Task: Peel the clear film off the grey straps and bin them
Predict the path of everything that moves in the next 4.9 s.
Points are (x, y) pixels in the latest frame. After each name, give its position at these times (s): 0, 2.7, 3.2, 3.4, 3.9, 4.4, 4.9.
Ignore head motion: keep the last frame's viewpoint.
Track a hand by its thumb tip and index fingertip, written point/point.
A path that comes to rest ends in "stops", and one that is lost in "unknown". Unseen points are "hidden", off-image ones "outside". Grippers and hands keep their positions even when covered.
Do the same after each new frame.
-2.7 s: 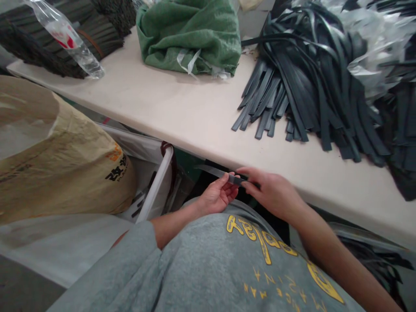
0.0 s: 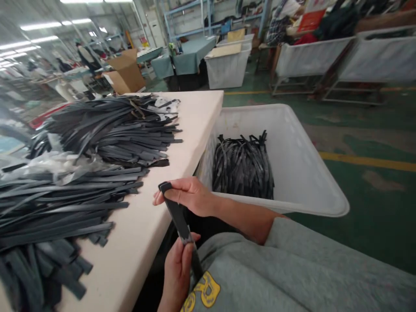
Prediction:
grey strap: hidden (142, 244) (169, 180) (164, 167) (164, 167) (139, 216) (105, 253)
clear film sleeve: hidden hidden hidden hidden (65, 174) (101, 216) (91, 239)
left hand: (190, 244)/(194, 240) (91, 226)/(103, 221) (132, 192)/(137, 191) (89, 181)/(87, 170) (83, 181)/(89, 180) (99, 249)/(105, 243) (113, 281)/(115, 273)

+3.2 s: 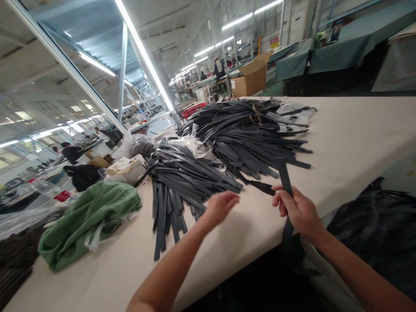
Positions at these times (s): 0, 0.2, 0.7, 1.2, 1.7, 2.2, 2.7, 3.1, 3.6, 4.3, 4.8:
grey strap: (289, 217) (279, 193) (279, 193) (247, 236) (212, 245) (191, 234) (187, 249) (190, 252) outside outside outside
clear film sleeve: hidden hidden (197, 156) (211, 205) (207, 224) (203, 251) (201, 272) outside outside outside outside
left hand: (236, 199)/(239, 199) (205, 166)/(207, 158) (203, 166)/(205, 166) (202, 230)/(207, 229) (205, 271)/(209, 267) (211, 281)/(212, 276) outside outside outside outside outside
right hand: (279, 193)/(272, 193) (277, 195)/(274, 197) (275, 195)/(273, 198) (234, 231)/(228, 234) (198, 244)/(198, 250) (193, 246)/(194, 253) (189, 261)/(190, 268) (191, 266)/(192, 271) outside outside outside

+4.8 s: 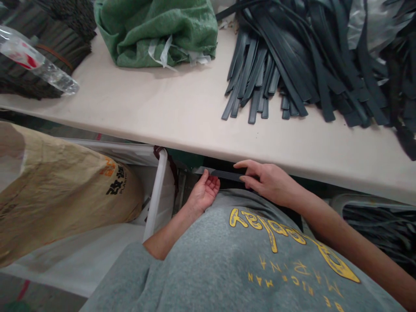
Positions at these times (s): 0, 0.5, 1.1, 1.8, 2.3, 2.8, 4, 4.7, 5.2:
grey strap: (229, 176) (229, 174) (221, 171) (223, 176) (226, 177) (270, 191) (266, 194) (258, 197) (289, 226)
clear film sleeve: (200, 171) (200, 168) (201, 169) (196, 170) (198, 171) (231, 173) (220, 169) (246, 191) (271, 219)
left hand: (207, 171)/(210, 172) (214, 171)/(217, 174) (214, 171)/(216, 174) (214, 172)/(215, 172) (220, 172)/(221, 176) (247, 176)/(248, 182) (225, 169)/(226, 172) (207, 163)/(214, 162) (199, 173)/(202, 170)
right hand: (237, 178)/(230, 169) (236, 174)/(226, 161) (224, 173)/(217, 164) (226, 178)/(228, 186) (229, 178)/(239, 190) (292, 202)/(298, 211) (311, 220)/(286, 215) (301, 195)/(290, 203) (402, 189)/(373, 188)

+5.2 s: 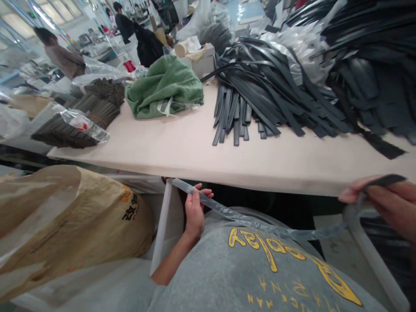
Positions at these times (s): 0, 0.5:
grey strap: (276, 231) (291, 210)
clear film sleeve: (260, 226) (282, 230)
left hand: (196, 191)/(201, 189) (250, 189)/(253, 193)
right hand: (350, 184)/(338, 187) (299, 162)/(276, 170)

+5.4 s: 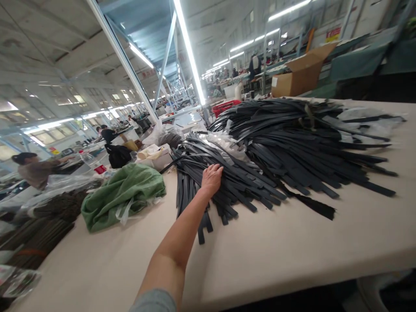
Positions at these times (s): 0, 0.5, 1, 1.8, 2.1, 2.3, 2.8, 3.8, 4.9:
grey strap: hidden (213, 181) (239, 258) (275, 289) (306, 269) (335, 233) (326, 212) (324, 214) (215, 245)
clear film sleeve: hidden hidden hidden hidden hidden hidden (227, 149) (227, 153) (233, 236)
left hand: (219, 175)/(223, 169) (216, 177)/(217, 178) (224, 239)/(228, 242) (213, 213)/(220, 210) unknown

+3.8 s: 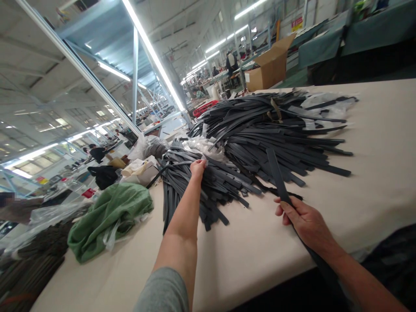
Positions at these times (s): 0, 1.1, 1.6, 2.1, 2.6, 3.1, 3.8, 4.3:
grey strap: (287, 205) (187, 258) (176, 309) outside outside outside outside outside
clear film sleeve: (204, 158) (203, 245) (199, 302) outside outside outside outside outside
left hand: (205, 161)/(206, 162) (187, 305)/(210, 300) outside outside outside outside outside outside
right hand: (279, 203)/(275, 202) (191, 278)/(195, 279) outside outside outside outside outside outside

